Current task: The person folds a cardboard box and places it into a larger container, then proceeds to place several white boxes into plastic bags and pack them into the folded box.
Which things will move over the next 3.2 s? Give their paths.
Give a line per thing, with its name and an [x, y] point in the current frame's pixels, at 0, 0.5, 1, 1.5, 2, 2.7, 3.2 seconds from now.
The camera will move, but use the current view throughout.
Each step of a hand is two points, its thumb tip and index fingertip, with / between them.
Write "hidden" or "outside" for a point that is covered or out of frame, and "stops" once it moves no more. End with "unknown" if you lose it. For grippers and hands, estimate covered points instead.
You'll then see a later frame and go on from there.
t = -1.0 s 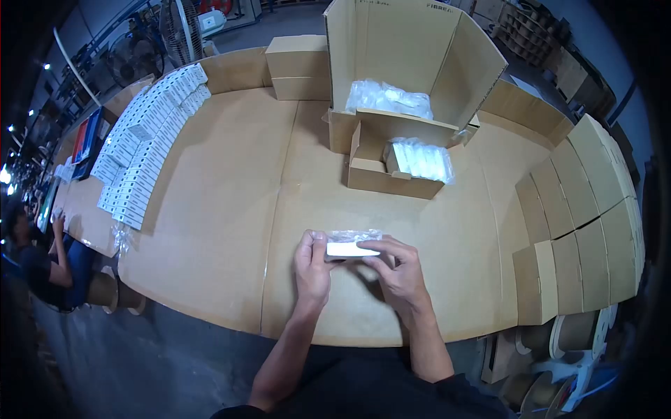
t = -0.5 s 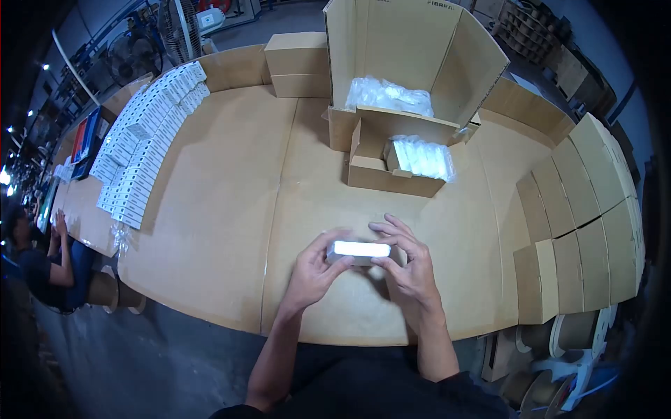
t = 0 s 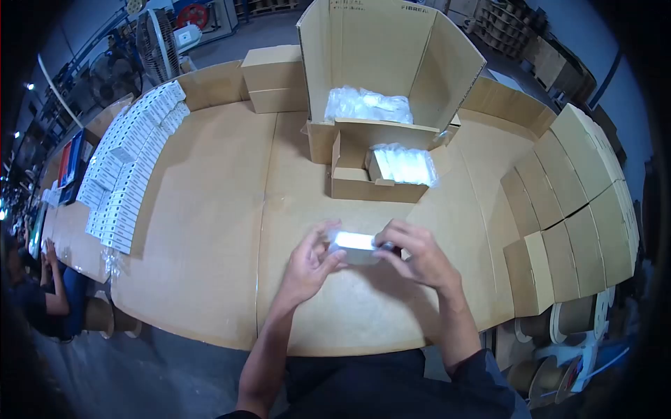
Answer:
white box in clear plastic bag: [356, 246] [374, 150] [378, 158] [375, 161] hidden hidden hidden
left hand: [341, 252]/[336, 224] [333, 215]/[335, 175] [333, 217]/[334, 177] [328, 226]/[329, 181] [174, 224]/[166, 211] [122, 161]/[111, 143] [116, 165]/[114, 154]
right hand: [380, 253]/[379, 242] [383, 173]/[388, 170] [377, 175]/[382, 170] [376, 180]/[380, 173] [222, 184]/[211, 166] [131, 140]/[118, 122] [130, 142]/[118, 125]

